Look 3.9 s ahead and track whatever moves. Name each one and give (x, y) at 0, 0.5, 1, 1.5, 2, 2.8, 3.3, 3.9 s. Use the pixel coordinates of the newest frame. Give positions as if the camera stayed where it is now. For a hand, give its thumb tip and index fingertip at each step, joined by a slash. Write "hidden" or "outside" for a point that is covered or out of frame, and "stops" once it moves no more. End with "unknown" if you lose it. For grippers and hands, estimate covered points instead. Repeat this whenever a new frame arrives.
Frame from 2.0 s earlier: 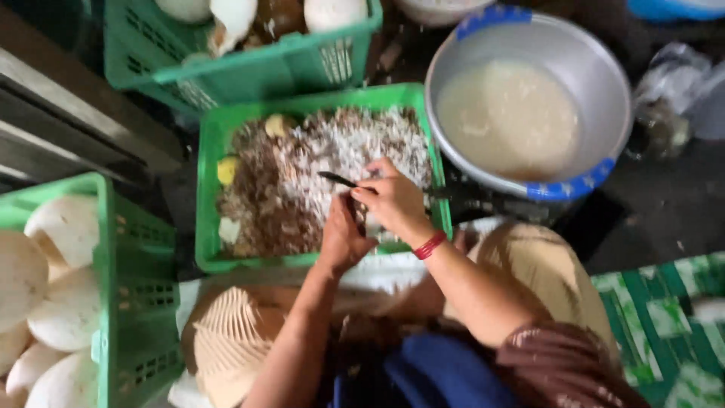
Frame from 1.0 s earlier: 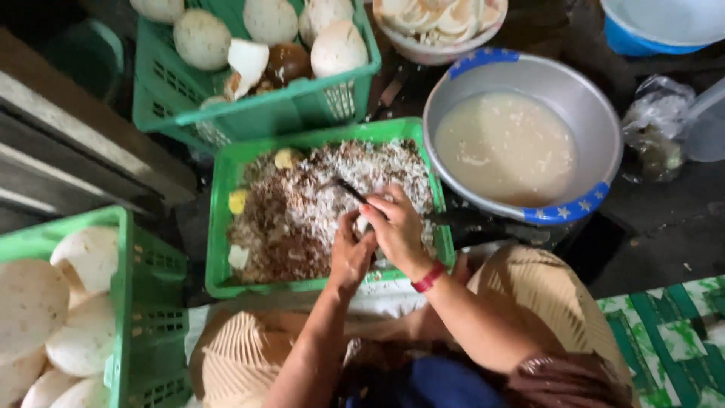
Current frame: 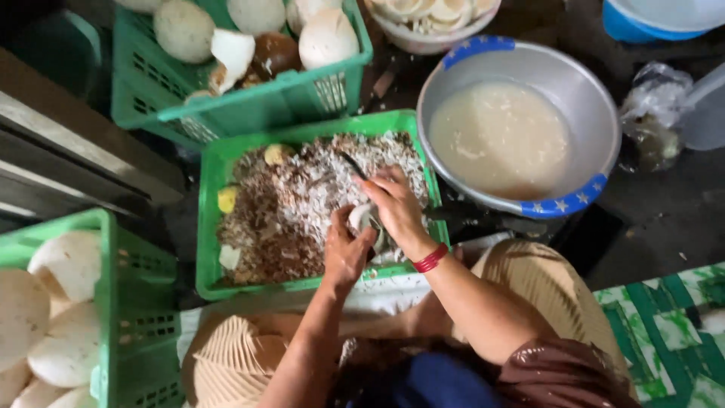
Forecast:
black-handled peeler: (358, 171) (359, 177) (366, 178) (365, 183) (360, 189) (331, 171) (364, 181) (373, 184)
right hand: (359, 185)/(365, 185) (365, 189)/(363, 187) (362, 191)/(364, 192) (375, 196)/(368, 192) (367, 201)/(367, 195) (337, 187)/(348, 185) (369, 197)/(371, 197) (372, 188)/(374, 194)

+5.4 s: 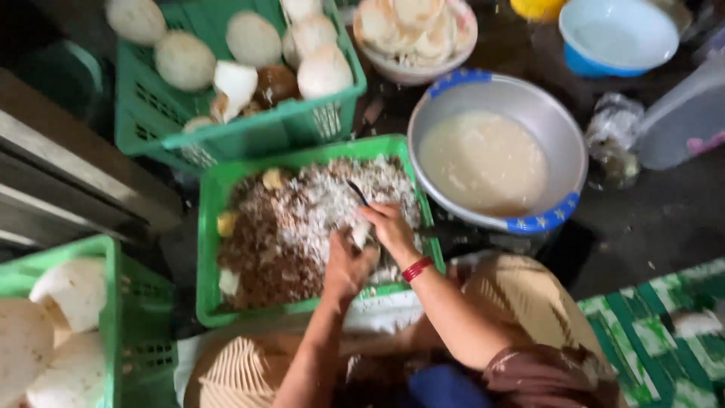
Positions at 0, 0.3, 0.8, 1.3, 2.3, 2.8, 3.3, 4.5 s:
black-handled peeler: (361, 197) (362, 199) (359, 198) (352, 197) (332, 214) (354, 203) (359, 196) (337, 215)
right hand: (353, 205)/(359, 204) (353, 212)/(362, 210) (359, 214)/(354, 206) (342, 211)/(348, 209) (344, 222)/(346, 217) (356, 212)/(358, 210) (356, 211)/(362, 209) (360, 216)/(356, 215)

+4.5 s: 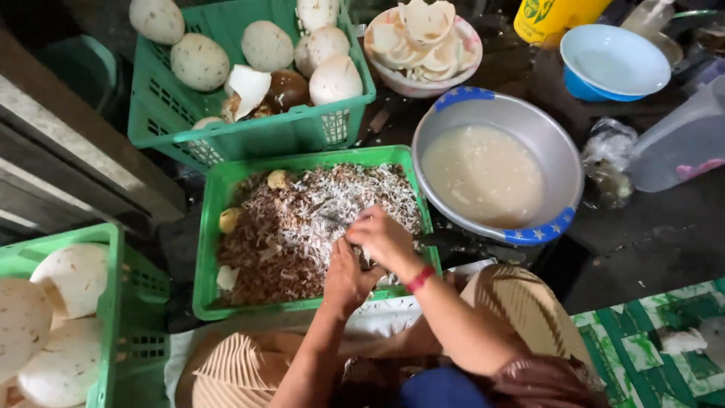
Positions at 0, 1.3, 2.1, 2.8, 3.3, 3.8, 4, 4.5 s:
black-handled peeler: (341, 223) (366, 202) (376, 210) (385, 217) (375, 213) (382, 207) (379, 207) (356, 227)
piece of coconut meat with brown skin: (360, 253) (358, 237) (352, 242) (352, 244) (362, 245) (364, 241) (364, 240) (356, 243)
left hand: (383, 269)/(357, 235) (352, 256)/(346, 228) (332, 229)/(337, 221) (344, 264)/(336, 230) (387, 268)/(353, 227) (380, 269)/(346, 224) (375, 263)/(351, 222) (375, 260)/(365, 226)
right hand: (363, 225)/(359, 224) (364, 213)/(358, 212) (367, 219)/(364, 208) (378, 231)/(376, 224) (366, 228)/(363, 216) (373, 222)/(371, 215) (374, 221)/(371, 217) (356, 236)/(360, 231)

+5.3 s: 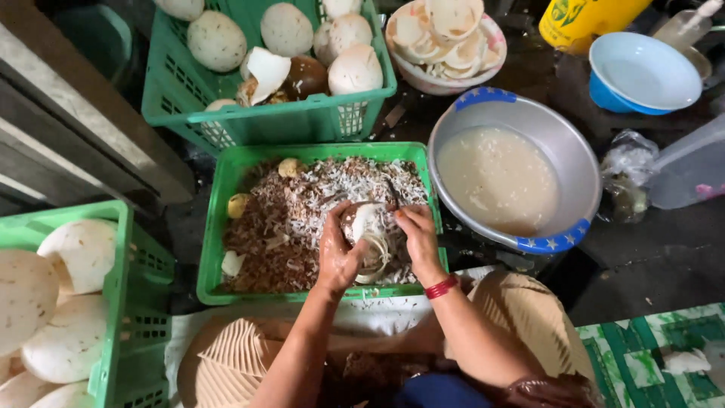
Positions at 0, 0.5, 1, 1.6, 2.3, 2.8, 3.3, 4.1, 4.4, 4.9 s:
black-handled peeler: (394, 198) (373, 205) (349, 222) (375, 204) (349, 221) (382, 198) (347, 220) (345, 222) (348, 223) (356, 217)
piece of coconut meat with brown skin: (361, 223) (366, 234) (364, 249) (372, 240) (363, 246) (373, 237) (363, 248) stops
left hand: (370, 238)/(354, 206) (385, 244)/(368, 222) (388, 250)/(367, 221) (385, 251)/(368, 226) (384, 255)/(368, 227) (381, 258)/(365, 230) stops
right hand: (397, 208)/(396, 205) (375, 221)/(373, 222) (364, 230)/(366, 230) (369, 221)/(371, 225) (360, 230)/(361, 231) (388, 212)/(388, 211) (361, 228)/(364, 226) (359, 228)/(362, 232) (358, 232)/(359, 227) (363, 226)/(366, 228)

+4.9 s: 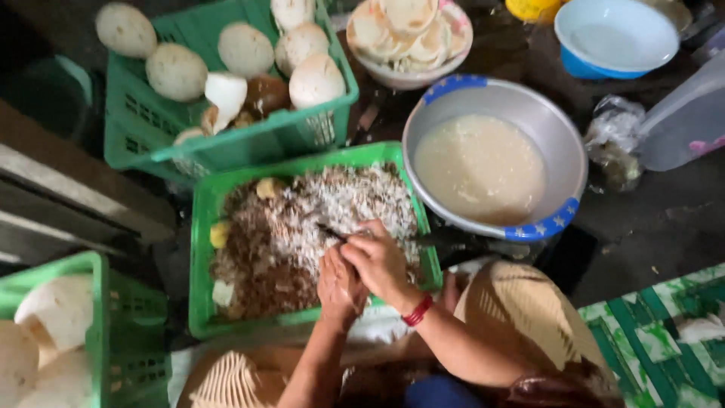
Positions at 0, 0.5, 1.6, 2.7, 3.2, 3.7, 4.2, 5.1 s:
black-handled peeler: (336, 235) (364, 215) (356, 212) (356, 213) (355, 221) (328, 235) (328, 237) (339, 237)
right hand: (346, 243)/(349, 243) (359, 230)/(359, 232) (354, 230)/(358, 226) (358, 234)/(360, 234) (352, 237)/(357, 232) (337, 250)/(346, 251) (341, 246)/(341, 248) (343, 247)/(347, 248)

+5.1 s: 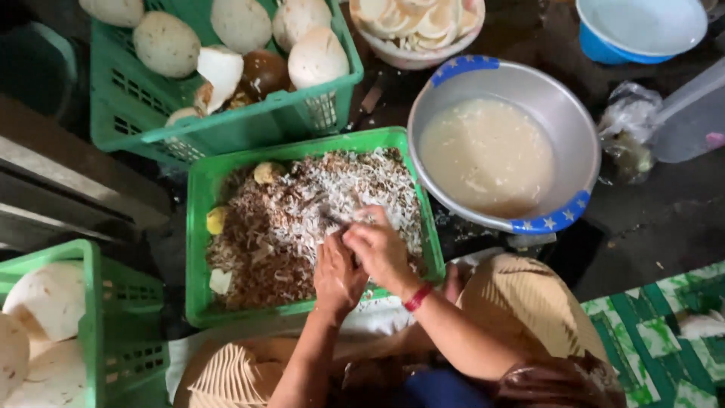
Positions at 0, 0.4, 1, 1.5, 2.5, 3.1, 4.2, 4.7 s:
black-handled peeler: (340, 226) (358, 200) (344, 211) (357, 207) (326, 230) (324, 224) (326, 234) (351, 205)
left hand: (364, 268)/(350, 237) (372, 266)/(350, 234) (365, 268)/(349, 235) (366, 274)/(350, 236) (366, 273)/(328, 236) (357, 270)/(334, 239) (367, 277)/(336, 239) (375, 274)/(330, 235)
right hand: (344, 236)/(348, 236) (356, 222)/(358, 223) (348, 229)/(351, 225) (358, 219)/(360, 214) (339, 241)/(343, 235) (335, 239)/(340, 235) (341, 237)/(345, 241) (355, 223)/(357, 229)

